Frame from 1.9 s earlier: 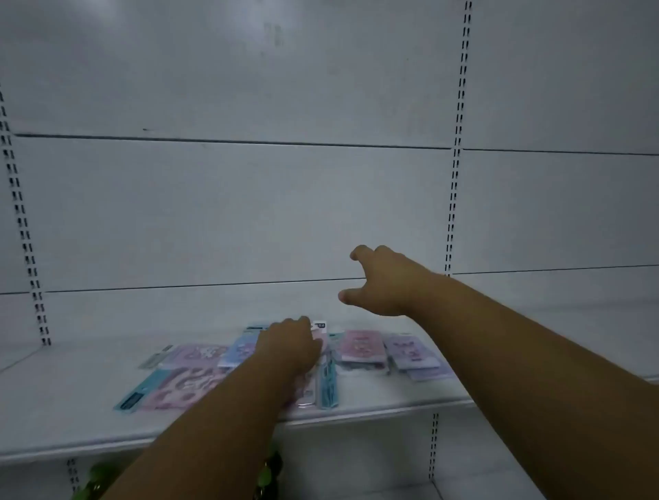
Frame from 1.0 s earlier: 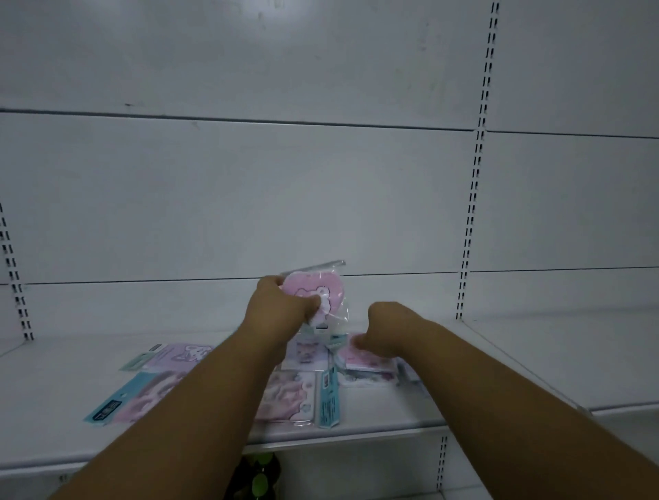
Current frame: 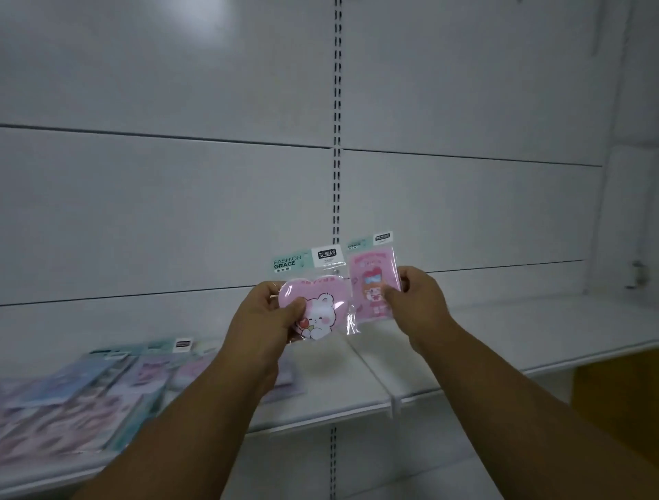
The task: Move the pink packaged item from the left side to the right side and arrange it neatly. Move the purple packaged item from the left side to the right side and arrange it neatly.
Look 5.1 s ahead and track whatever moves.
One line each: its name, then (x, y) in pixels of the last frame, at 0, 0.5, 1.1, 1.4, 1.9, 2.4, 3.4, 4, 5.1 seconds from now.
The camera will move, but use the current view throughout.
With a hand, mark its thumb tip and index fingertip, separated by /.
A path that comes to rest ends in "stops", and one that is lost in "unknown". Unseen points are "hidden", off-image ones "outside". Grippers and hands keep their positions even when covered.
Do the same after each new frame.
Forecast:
pink heart-shaped bear packet: (314, 302) (426, 324) (421, 339) (421, 339) (421, 339) (421, 339) (421, 339) (421, 339) hidden
small pink cartoon girl packet: (373, 280) (498, 272) (491, 281) (502, 292) (499, 328) hidden hidden (493, 327) (493, 327)
pink heart-shaped bear packet: hidden (212, 367) (212, 367) hidden hidden hidden (225, 362) (166, 309) (425, 327)
purple cat-eared character packet: (272, 364) (272, 364) (272, 364) (272, 364) (272, 364) (272, 364) (272, 364) (258, 367) (490, 269)
left hand: (300, 304)/(299, 294) (423, 324)/(417, 321) (434, 302)/(427, 311) (478, 281)/(473, 287) (472, 313)/(451, 311) (376, 327)/(356, 327) (223, 360)/(193, 356) (153, 303)/(148, 294) (421, 318)/(414, 326)
right hand: (381, 287)/(380, 282) (513, 280)/(504, 268) (498, 285)/(501, 279) (507, 295)/(512, 294) (498, 308)/(504, 302) (406, 269)/(401, 243) (225, 298)/(234, 275) (253, 367)/(269, 376) (486, 269)/(487, 258)

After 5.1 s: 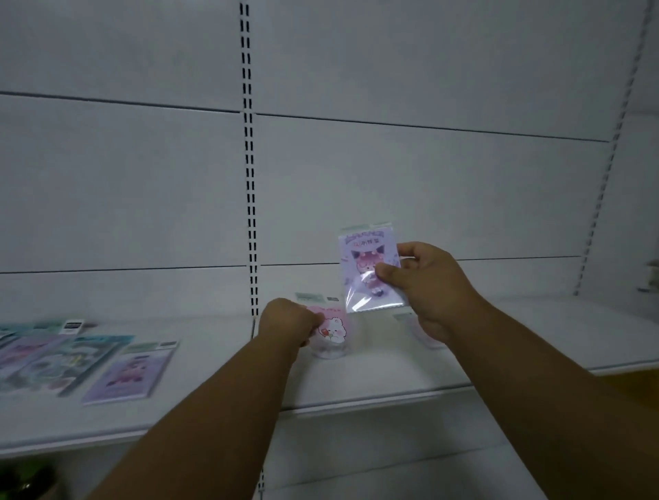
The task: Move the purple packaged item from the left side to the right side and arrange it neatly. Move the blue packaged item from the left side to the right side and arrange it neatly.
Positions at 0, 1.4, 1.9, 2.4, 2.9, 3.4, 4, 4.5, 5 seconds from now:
purple cat-eared character packet: (371, 268) (434, 328) (424, 327) (414, 326) (414, 326) (414, 326) (414, 326) hidden hidden
purple cartoon packet with butterflies: (132, 373) (132, 373) (132, 373) (143, 372) (40, 315) outside outside (289, 308) (430, 308)
blue unicorn packet: (70, 363) (70, 363) (70, 363) (70, 363) (70, 363) (41, 362) (79, 344) (358, 288) (493, 273)
left hand: (323, 317)/(312, 326) (404, 308)/(397, 311) (272, 316)/(256, 311) (145, 371)/(115, 364) (47, 320)/(36, 319) outside outside (279, 323)/(282, 317) (428, 308)/(418, 308)
right hand: (375, 267)/(379, 254) (438, 313)/(448, 310) (272, 273)/(275, 241) (98, 309)/(125, 277) (104, 302)/(129, 278) (3, 372)/(63, 362) (101, 336)/(101, 335) (381, 300)/(376, 292) (508, 278)/(506, 275)

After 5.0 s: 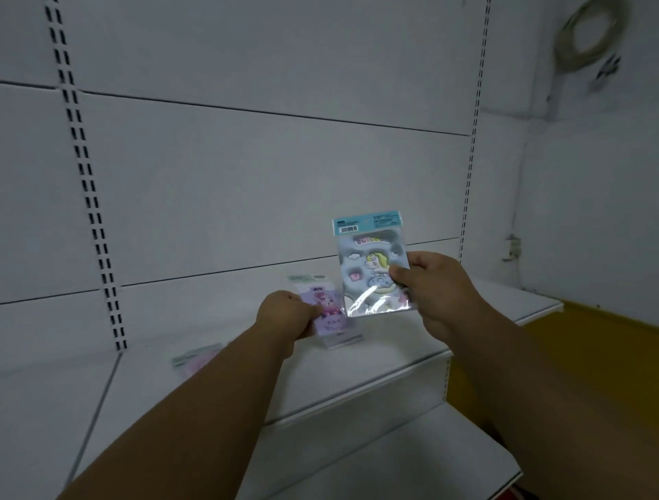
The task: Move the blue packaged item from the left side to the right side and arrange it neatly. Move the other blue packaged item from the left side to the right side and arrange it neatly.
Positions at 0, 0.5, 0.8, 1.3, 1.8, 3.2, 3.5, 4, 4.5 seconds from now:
purple cartoon packet with butterflies: (325, 307) (331, 325) stops
blue unicorn packet: (372, 265) (362, 272) (398, 275) (418, 309) (423, 299) stops
left hand: (323, 308)/(312, 310) (318, 272)/(313, 292) (372, 259)/(370, 266) (397, 292)/(379, 290) (306, 298)/(289, 295) outside outside unknown
right hand: (388, 269)/(385, 266) (376, 270)/(375, 269) (413, 271)/(415, 275) (434, 293)/(438, 285) (319, 255)/(317, 231) outside outside outside outside

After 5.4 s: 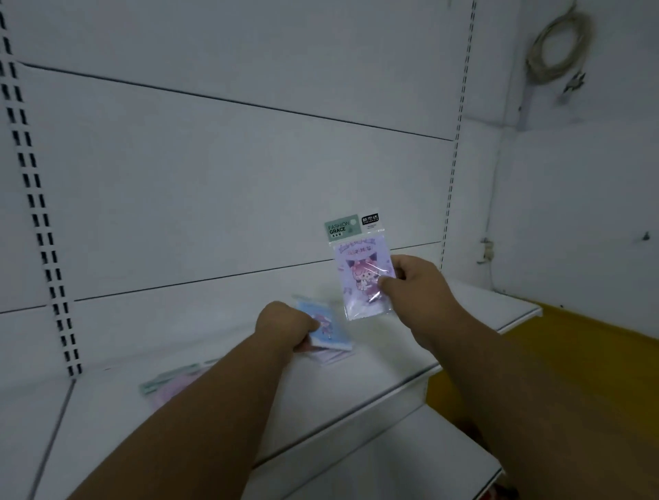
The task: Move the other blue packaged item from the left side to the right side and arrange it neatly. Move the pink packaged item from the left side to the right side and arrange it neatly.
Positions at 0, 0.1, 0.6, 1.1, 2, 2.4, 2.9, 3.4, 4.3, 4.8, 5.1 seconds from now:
blue cartoon girl packet: (324, 325) (327, 324) (335, 338) hidden hidden hidden hidden hidden hidden hidden hidden
purple cat-eared character packet: (362, 268) (361, 264) (326, 294) (323, 338) stops
left hand: (317, 321)/(302, 326) (318, 323)/(301, 327) (295, 277)/(299, 288) (286, 308)/(265, 320) unknown
right hand: (383, 278)/(370, 274) (378, 274)/(367, 269) (335, 301)/(334, 304) (307, 296)/(310, 279) unknown

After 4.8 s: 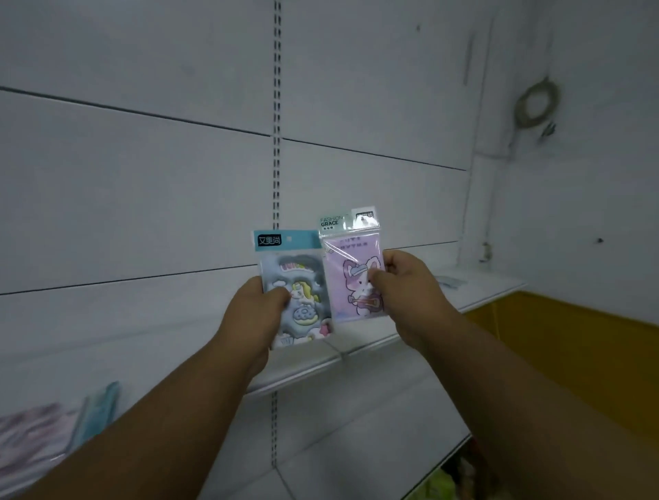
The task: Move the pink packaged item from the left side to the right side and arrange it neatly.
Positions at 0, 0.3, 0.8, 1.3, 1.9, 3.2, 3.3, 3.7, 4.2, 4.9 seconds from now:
blue unicorn packet: (293, 288) (381, 270) (392, 244) (410, 244) (454, 251) (466, 276) stops
lilac rabbit packet: (353, 268) (433, 252) (420, 252) (412, 281) (421, 282) stops
large pink packet with teal header: (46, 433) (46, 433) (46, 433) (46, 433) (46, 433) (46, 433) (46, 433) (46, 433) (46, 433) (20, 443)
left hand: (285, 295)/(294, 284) (372, 275)/(379, 271) (382, 247)/(387, 246) (397, 249)/(400, 249) (444, 262)/(444, 262) (387, 296)/(373, 290) (368, 316)/(349, 311) (245, 377)/(217, 374) outside outside
right hand: (371, 268)/(361, 266) (442, 254)/(435, 255) (427, 255)/(423, 257) (409, 278)/(416, 274) (451, 238)/(451, 245) (427, 259)/(413, 239) (415, 269)/(399, 246) (292, 298)/(275, 270) (51, 348)/(49, 314) outside

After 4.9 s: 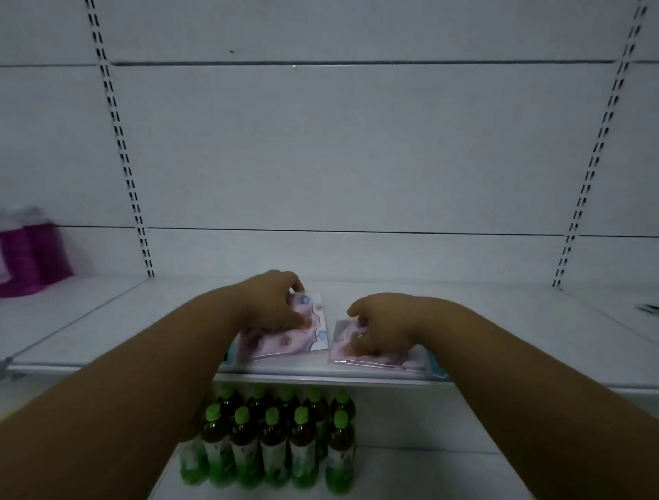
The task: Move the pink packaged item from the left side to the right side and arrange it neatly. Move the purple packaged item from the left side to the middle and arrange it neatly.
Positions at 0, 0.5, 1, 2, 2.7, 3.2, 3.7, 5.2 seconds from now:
large pink packet with teal header: (283, 332) (304, 302) outside outside outside outside outside outside
large pink packet with teal header: (379, 347) (442, 292) outside outside outside outside stops
left hand: (311, 324)/(302, 295) (324, 269)/(316, 261) outside outside outside outside outside outside
right hand: (341, 351)/(347, 308) (420, 248)/(429, 237) outside outside outside outside outside outside

